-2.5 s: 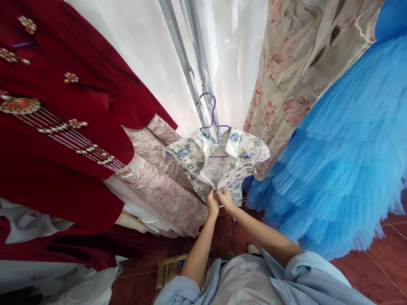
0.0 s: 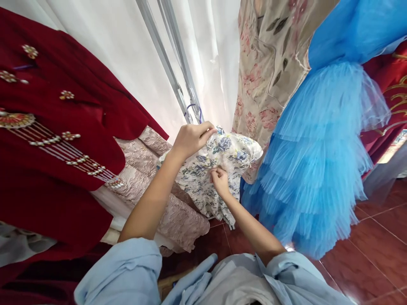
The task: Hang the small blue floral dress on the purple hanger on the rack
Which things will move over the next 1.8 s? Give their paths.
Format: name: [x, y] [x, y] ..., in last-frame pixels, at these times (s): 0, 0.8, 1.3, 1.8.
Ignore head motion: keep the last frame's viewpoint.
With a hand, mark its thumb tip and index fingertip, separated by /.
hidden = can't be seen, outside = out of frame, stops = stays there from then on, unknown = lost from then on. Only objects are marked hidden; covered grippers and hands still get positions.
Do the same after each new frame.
small white dress with blue flowers: [211, 169] [210, 170] [200, 177] [228, 190]
left hand: [215, 131]/[213, 134] [211, 135]/[208, 137] [164, 141]/[169, 148] unknown
right hand: [210, 167]/[211, 173] [210, 187]/[213, 189] [218, 144]/[215, 130] [244, 163]/[246, 165]

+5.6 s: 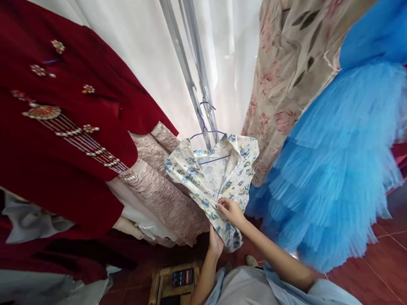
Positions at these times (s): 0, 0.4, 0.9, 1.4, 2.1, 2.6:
small white dress with blue flowers: [215, 182] [221, 181] [218, 182] [215, 187] [224, 180] [217, 175]
right hand: [219, 205]/[219, 206] [221, 199]/[223, 201] [227, 205]/[229, 203] [211, 146]/[210, 147] [207, 147]/[211, 152] [215, 160]/[215, 166]

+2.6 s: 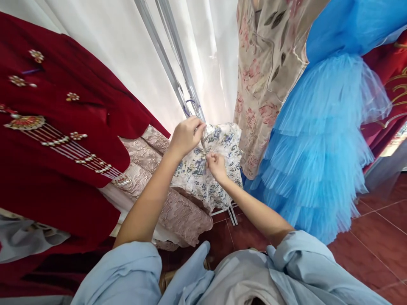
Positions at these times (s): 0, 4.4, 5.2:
small white dress with blue flowers: [210, 169] [210, 179] [207, 178]
right hand: [207, 156]/[207, 162] [215, 198]/[217, 199] [222, 207]/[224, 210]

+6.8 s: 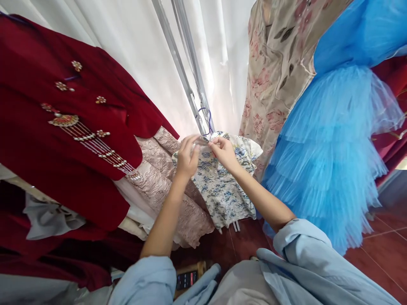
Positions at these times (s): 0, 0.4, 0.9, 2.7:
small white dress with blue flowers: [221, 180] [214, 168] [209, 180] [226, 163]
left hand: [197, 149]/[200, 143] [215, 128]/[213, 132] unknown
right hand: [209, 143]/[212, 147] [215, 170]/[217, 173] [207, 186]/[207, 179] [247, 126]/[249, 129]

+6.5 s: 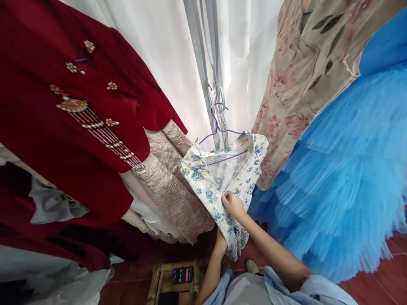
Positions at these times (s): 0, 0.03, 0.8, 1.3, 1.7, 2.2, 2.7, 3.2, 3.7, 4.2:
small white dress with blue flowers: [226, 185] [225, 184] [229, 184] [233, 176] [230, 176] [221, 176] [228, 194] [259, 218] [254, 209] [241, 198]
left hand: [233, 222]/[234, 220] [232, 223]/[232, 221] [219, 215]/[217, 214] [230, 144]/[226, 152] [230, 145]/[225, 151] [217, 121]/[211, 132] [194, 162]/[199, 171] [249, 219]/[248, 211] [237, 209]/[241, 208] [211, 216]/[211, 218]
right hand: [223, 198]/[225, 202] [223, 198]/[225, 203] [220, 132]/[221, 140] [225, 148]/[229, 157] [225, 149]/[229, 159] [230, 192]/[237, 199] [206, 199]/[205, 186] [265, 181]/[258, 185] [263, 173]/[263, 177] [248, 138]/[253, 144]

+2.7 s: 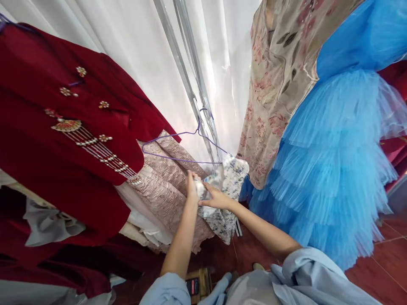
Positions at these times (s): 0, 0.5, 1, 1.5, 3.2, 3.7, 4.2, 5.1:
small white dress with blue flowers: [223, 195] [253, 214] [248, 207] [234, 197] [186, 223] [207, 194] [216, 183] [216, 179]
purple wire hanger: [194, 144] [194, 144] [194, 144] [194, 144] hidden hidden [206, 135] [206, 135]
left hand: [187, 167]/[193, 176] [244, 216]/[243, 209] [233, 209]/[237, 208] [208, 218]/[209, 220] unknown
right hand: [202, 202]/[201, 190] [254, 178]/[248, 183] [251, 171]/[252, 175] [234, 140]/[241, 145] [226, 271]/[202, 248] [250, 258]/[242, 249] [227, 211]/[228, 208] [207, 135]/[208, 140]

